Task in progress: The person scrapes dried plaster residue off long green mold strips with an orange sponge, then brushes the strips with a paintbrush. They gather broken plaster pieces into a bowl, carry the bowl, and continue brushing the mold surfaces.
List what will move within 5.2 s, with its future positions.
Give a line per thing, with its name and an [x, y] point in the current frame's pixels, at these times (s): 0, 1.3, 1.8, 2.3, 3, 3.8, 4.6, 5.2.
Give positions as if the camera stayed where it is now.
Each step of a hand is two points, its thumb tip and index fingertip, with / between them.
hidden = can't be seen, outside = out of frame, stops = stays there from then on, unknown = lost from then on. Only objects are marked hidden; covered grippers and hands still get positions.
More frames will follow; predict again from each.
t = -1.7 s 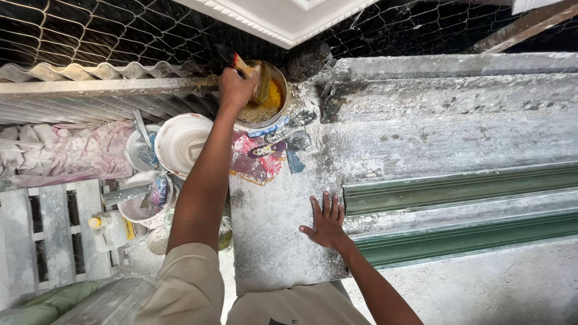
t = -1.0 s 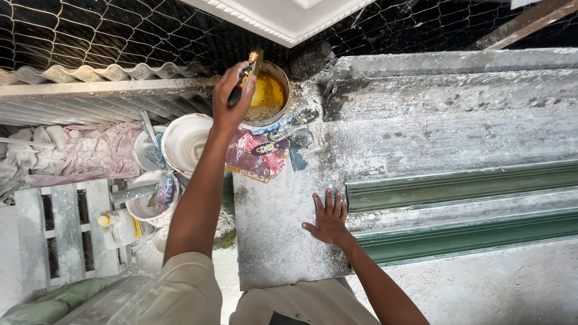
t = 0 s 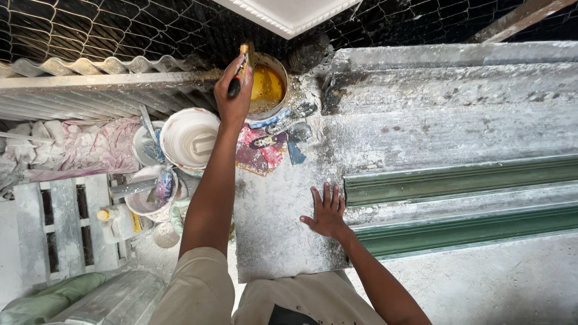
wooden paintbrush with black and red handle tip: [242, 68] [237, 79] [234, 84] [244, 160] [356, 233] [466, 274] outside outside
left hand: [249, 68]/[241, 54] [239, 65]/[235, 58] [238, 74]/[236, 65] [236, 161]/[236, 148] [355, 231]/[355, 218] [445, 280]/[461, 279] outside outside
right hand: [300, 218]/[315, 187] [301, 218]/[314, 186] [299, 217]/[314, 183] [300, 212]/[313, 180] [408, 254]/[402, 251] [430, 273]/[425, 264] [506, 284]/[492, 287] outside

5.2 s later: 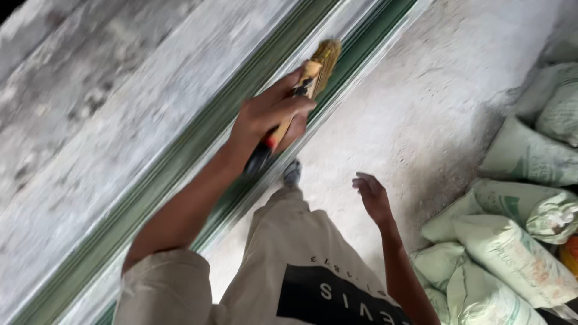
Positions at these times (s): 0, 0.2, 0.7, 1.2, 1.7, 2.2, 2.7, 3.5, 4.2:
wooden paintbrush with black and red handle tip: [300, 95] [357, 29] outside outside outside outside outside [246, 16] [26, 271]
left hand: [301, 115]/[306, 105] [356, 58]/[363, 45] outside outside outside outside outside [263, 45]/[261, 31] [65, 268]/[48, 272]
right hand: [360, 181]/[357, 174] [391, 157]/[387, 151] [444, 87]/[435, 85] [477, 32]/[467, 28] outside/[478, 1] outside outside [327, 57]/[316, 60] [199, 179]/[195, 180]

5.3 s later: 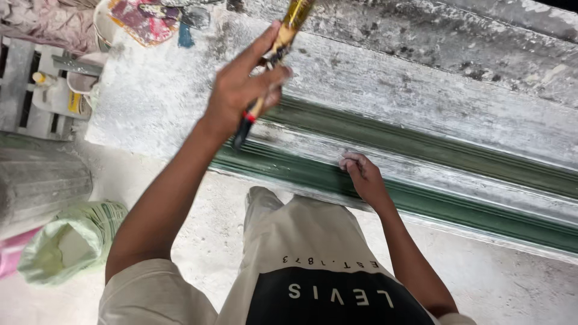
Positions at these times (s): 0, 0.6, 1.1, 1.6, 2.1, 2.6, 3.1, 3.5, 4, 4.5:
wooden paintbrush with black and red handle tip: [275, 59] [216, 89] [281, 163] [204, 164] [259, 175] [360, 195] [458, 220] [551, 246] outside outside
left hand: [271, 90]/[276, 80] [219, 84]/[222, 67] [279, 171]/[288, 164] [203, 168]/[210, 161] [248, 179]/[265, 174] [350, 200]/[362, 194] [450, 224]/[456, 218] [541, 251]/[544, 241] outside outside
right hand: [348, 162]/[343, 156] [315, 197]/[316, 188] [316, 222]/[319, 214] [305, 215]/[307, 207] [301, 224]/[304, 216] [347, 257]/[351, 249] [451, 313]/[451, 304] [496, 319]/[498, 310] outside outside

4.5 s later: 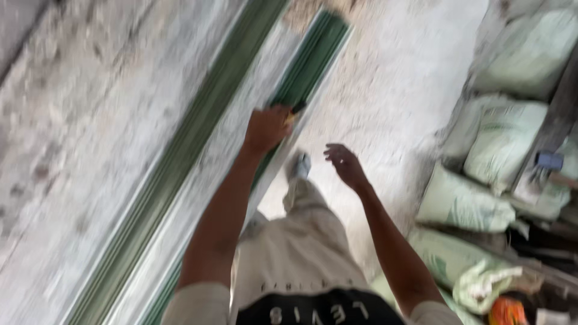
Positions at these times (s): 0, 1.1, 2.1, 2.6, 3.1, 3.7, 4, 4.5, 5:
wooden paintbrush with black and red handle tip: [292, 116] outside [229, 164] [151, 284] outside outside outside outside outside
left hand: [292, 123]/[289, 108] outside [233, 167]/[221, 156] [155, 287]/[142, 282] outside outside outside outside outside
right hand: [329, 153]/[326, 144] [317, 90]/[327, 77] [311, 98]/[311, 78] [204, 230]/[193, 229] outside outside outside outside outside

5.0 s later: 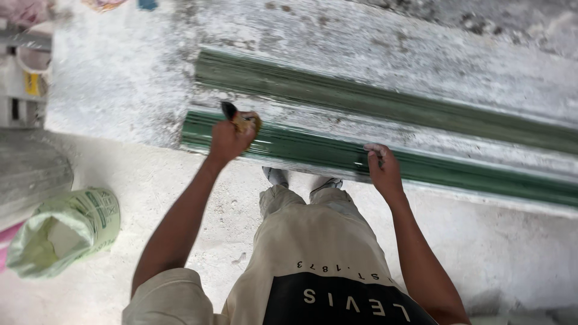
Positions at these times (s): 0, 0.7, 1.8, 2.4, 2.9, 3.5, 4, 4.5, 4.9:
wooden paintbrush with black and red handle tip: [241, 120] [426, 148] outside outside outside outside [543, 181] [456, 167] [378, 156]
left hand: [251, 127]/[247, 122] [434, 155]/[427, 149] outside outside outside outside [548, 186]/[545, 174] [458, 174]/[456, 161] [383, 160]/[376, 143]
right hand: [371, 153]/[367, 147] [474, 235]/[473, 227] outside outside outside outside [560, 208]/[556, 194] [464, 176]/[462, 164] [385, 170]/[381, 149]

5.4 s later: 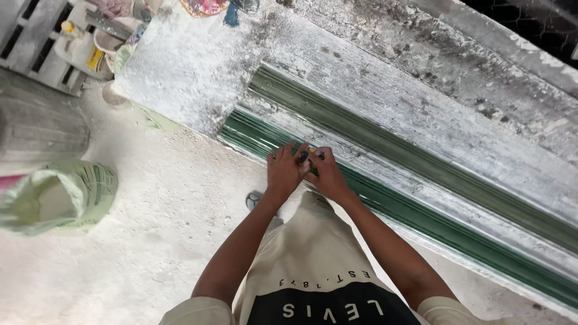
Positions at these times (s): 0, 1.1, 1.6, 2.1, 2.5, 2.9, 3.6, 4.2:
wooden paintbrush with black and red handle tip: [304, 159] [312, 129] [241, 91] [316, 131] [394, 164] [458, 194] [560, 255] outside
left hand: [308, 163]/[306, 142] [309, 129]/[325, 123] [240, 95]/[253, 97] [307, 131]/[321, 132] [386, 169]/[391, 161] [450, 201]/[449, 191] [557, 260]/[564, 252] outside
right hand: [305, 175]/[308, 153] [351, 170]/[366, 172] [354, 167]/[368, 170] [353, 170]/[366, 170] [392, 211]/[396, 205] [444, 261]/[443, 273] [535, 308]/[538, 317] outside

